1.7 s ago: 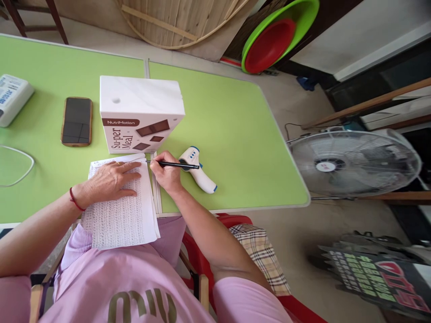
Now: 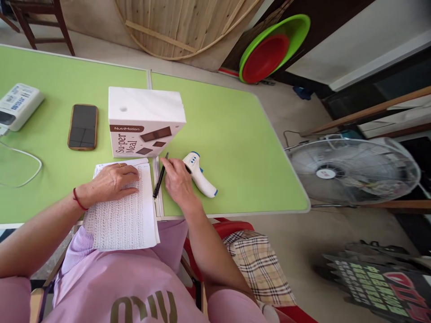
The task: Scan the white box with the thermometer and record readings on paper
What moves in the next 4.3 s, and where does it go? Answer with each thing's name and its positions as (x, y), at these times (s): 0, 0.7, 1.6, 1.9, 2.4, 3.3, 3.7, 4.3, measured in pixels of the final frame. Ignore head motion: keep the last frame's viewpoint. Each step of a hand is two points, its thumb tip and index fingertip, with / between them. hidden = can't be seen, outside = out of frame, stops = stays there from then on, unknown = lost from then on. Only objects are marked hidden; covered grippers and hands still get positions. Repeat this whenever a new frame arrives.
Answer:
white and blue infrared thermometer: (198, 175) (197, 168) (152, 174) (150, 173) stops
black pen: (160, 177) (171, 171) stops
left hand: (138, 187)/(137, 180) (130, 155)/(120, 128) (128, 148)/(124, 138) (127, 148)/(124, 138) (126, 151)/(122, 141) stops
right hand: (171, 170)/(158, 158) (190, 175)/(196, 171) (144, 180)/(143, 183) (140, 182)/(141, 183) (140, 182)/(140, 185) stops

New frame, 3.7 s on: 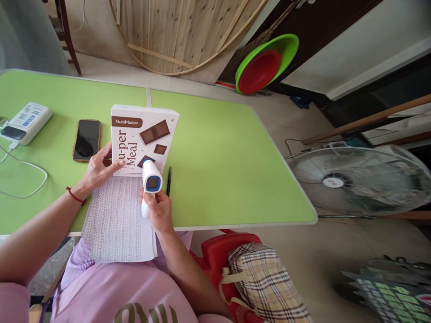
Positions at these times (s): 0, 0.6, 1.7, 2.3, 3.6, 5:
white and blue infrared thermometer: (150, 185) (149, 184) (151, 184) (195, 173) (203, 180) (203, 180)
black pen: (169, 183) (169, 183) (169, 183) (169, 183) (194, 177) (173, 182)
left hand: (127, 162)/(124, 153) (125, 162)/(123, 152) (125, 162)/(122, 151) (122, 163)/(111, 140) (139, 204)/(144, 189) (140, 205)/(147, 188)
right hand: (141, 193)/(142, 196) (140, 193)/(142, 198) (142, 192)/(141, 198) (188, 178)/(201, 171) (177, 167)/(168, 169) (155, 179)/(157, 181)

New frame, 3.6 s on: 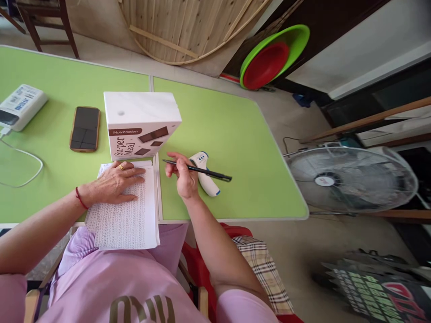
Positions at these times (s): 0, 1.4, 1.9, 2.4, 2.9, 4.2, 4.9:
black pen: (198, 170) (174, 174) (176, 174) (175, 173) (176, 174) (180, 173) (180, 172)
right hand: (178, 160)/(168, 162) (154, 172)/(156, 174) (155, 171)/(156, 173) (155, 171)/(157, 173) (155, 171)/(157, 174) (159, 170)/(160, 174) (159, 171)/(160, 175)

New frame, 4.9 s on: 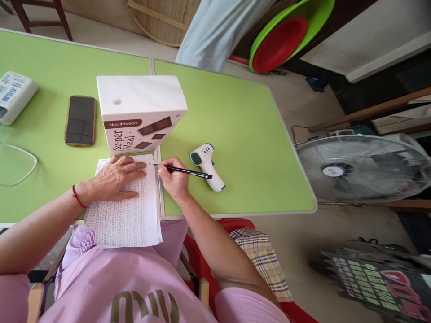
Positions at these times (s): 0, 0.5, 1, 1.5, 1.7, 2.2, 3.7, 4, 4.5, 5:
white Super Meal box: (139, 114) (139, 114) (139, 114) (139, 114) (139, 114) (143, 113) (150, 126) stops
white and blue infrared thermometer: (207, 167) (207, 167) (207, 167) (207, 167) (207, 167) (204, 161) (155, 179) stops
black pen: (184, 170) (181, 170) (186, 170) (172, 175) (176, 177) stops
left hand: (137, 192)/(145, 175) (137, 192)/(146, 175) (137, 191)/(146, 176) (120, 154)/(105, 141) (126, 152)/(99, 116) (123, 149)/(101, 114) (130, 156)/(127, 139) (130, 156)/(126, 141) (130, 156)/(127, 141) (131, 156)/(129, 139)
right hand: (160, 165)/(161, 169) (158, 165)/(160, 168) (161, 162)/(162, 165) (175, 162)/(161, 157) (174, 164)/(160, 158) (199, 170)/(207, 165) (143, 188)/(143, 189) stops

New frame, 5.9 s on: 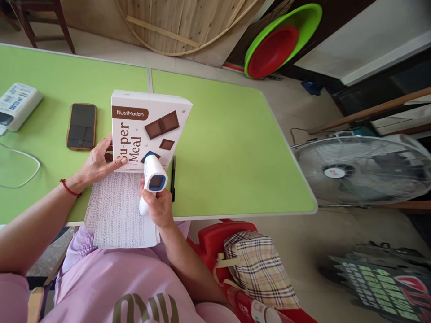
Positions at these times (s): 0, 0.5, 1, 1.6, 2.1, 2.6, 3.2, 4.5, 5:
white Super Meal box: (148, 130) (148, 130) (146, 129) (142, 121) (138, 120) stops
white and blue infrared thermometer: (153, 181) (153, 181) (152, 180) (165, 170) (197, 164) stops
black pen: (173, 179) (173, 179) (173, 179) (173, 179) (173, 179) (173, 179) (200, 184) (174, 175) (176, 175)
left hand: (130, 159)/(128, 143) (130, 159)/(128, 145) (128, 158)/(124, 147) (124, 155)/(113, 127) (119, 152)/(106, 130) (137, 179)/(137, 175) (136, 195)/(144, 179) stops
right hand: (140, 190)/(141, 193) (140, 190)/(140, 191) (140, 189)/(143, 189) (167, 178)/(156, 177) (192, 169)/(201, 166) (172, 171)/(175, 163) (181, 167)/(178, 168) (152, 168)/(156, 172) (153, 167)/(156, 171)

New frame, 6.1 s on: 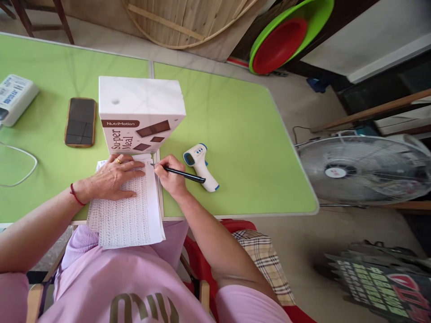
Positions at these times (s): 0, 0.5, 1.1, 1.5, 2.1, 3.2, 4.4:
white Super Meal box: (139, 115) (139, 115) (139, 115) (139, 115) (139, 115) (139, 115) (142, 132)
white and blue infrared thermometer: (201, 167) (201, 167) (201, 167) (201, 167) (201, 167) (201, 167) (160, 189)
black pen: (180, 173) (179, 173) (180, 173) (180, 173) (180, 174) (166, 172) hidden
left hand: (136, 191)/(144, 175) (135, 192)/(144, 175) (135, 192)/(144, 176) (135, 192)/(144, 175) (135, 192)/(144, 176) (120, 153)/(106, 143) (123, 154)/(116, 135)
right hand: (156, 164)/(160, 168) (156, 165)/(159, 169) (157, 164)/(161, 168) (157, 165)/(161, 169) (156, 164)/(160, 169) (171, 161)/(159, 153) (151, 202)/(146, 201)

